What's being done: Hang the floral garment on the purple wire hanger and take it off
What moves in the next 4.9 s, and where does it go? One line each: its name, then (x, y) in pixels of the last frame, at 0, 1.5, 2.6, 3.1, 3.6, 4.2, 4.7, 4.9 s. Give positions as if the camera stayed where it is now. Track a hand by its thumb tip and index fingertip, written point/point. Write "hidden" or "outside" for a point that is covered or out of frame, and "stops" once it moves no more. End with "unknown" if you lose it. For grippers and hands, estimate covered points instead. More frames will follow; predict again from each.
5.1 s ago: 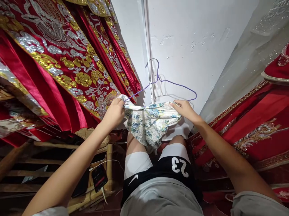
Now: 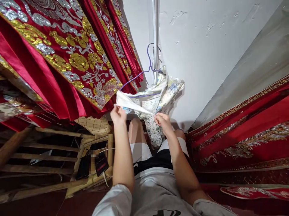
white floral garment: (157, 107) (153, 118) (156, 111) (155, 110) (153, 108) (126, 141) (155, 109) (154, 108)
purple wire hanger: (149, 76) (149, 76) (149, 76) (151, 73) (152, 71) (113, 102) (171, 61) (161, 56)
right hand: (155, 116)/(156, 121) (170, 97)/(165, 97) (177, 89)/(182, 75) unknown

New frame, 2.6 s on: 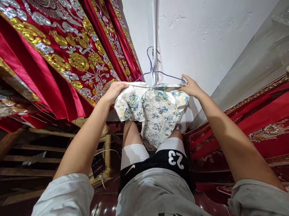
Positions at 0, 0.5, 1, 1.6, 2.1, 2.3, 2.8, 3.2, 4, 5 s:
white floral garment: (154, 112) (153, 110) (152, 109) (125, 142) (154, 110) (153, 109) (150, 113) (148, 111) (150, 112) (154, 106)
purple wire hanger: (154, 73) (153, 73) (152, 73) (112, 102) (171, 63) (161, 58) (158, 75) stops

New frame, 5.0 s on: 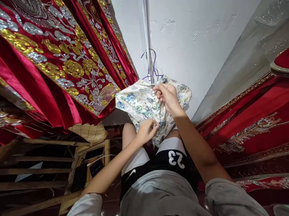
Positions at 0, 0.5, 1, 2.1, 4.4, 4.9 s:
white floral garment: (151, 107) (154, 106) (153, 117) (149, 124) (126, 131) (143, 106)
left hand: (157, 124)/(156, 125) (124, 77)/(126, 82) unknown
right hand: (155, 84)/(154, 89) (156, 103)/(157, 106) (160, 123)/(161, 127) (156, 98)/(157, 101) (156, 140)/(147, 108) (169, 116)/(160, 117)

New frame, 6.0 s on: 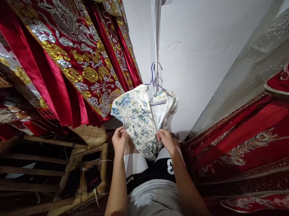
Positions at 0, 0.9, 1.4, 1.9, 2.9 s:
white floral garment: (144, 119) (156, 113) (154, 116) (154, 123) (162, 135)
left hand: (129, 130)/(127, 129) (160, 132)/(160, 133) (130, 88)/(131, 89) unknown
right hand: (158, 133)/(158, 136) (159, 96)/(156, 99) (156, 113)/(155, 117) (155, 138)/(156, 144) (166, 113)/(159, 112)

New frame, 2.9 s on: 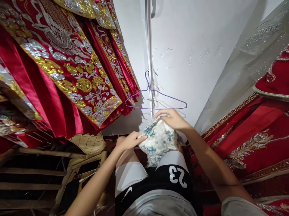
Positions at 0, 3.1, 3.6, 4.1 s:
white floral garment: (159, 140) (122, 146) (144, 122) (149, 124)
purple wire hanger: (153, 95) (132, 109) (148, 89) (152, 95)
left hand: (146, 135)/(138, 141) (143, 97)/(145, 102) (137, 128)/(135, 123) (150, 142)/(144, 132)
right hand: (162, 118)/(155, 117) (159, 123)/(156, 102) (165, 110)/(166, 89) (154, 140)/(157, 146)

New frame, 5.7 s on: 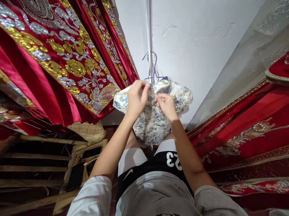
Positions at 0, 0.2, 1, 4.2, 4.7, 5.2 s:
white floral garment: (151, 113) (148, 108) (156, 138) (128, 156) (137, 128) (142, 113)
left hand: (145, 83)/(145, 87) (106, 91)/(112, 93) (160, 125)/(162, 122) unknown
right hand: (154, 96)/(155, 103) (156, 116)/(156, 121) unknown

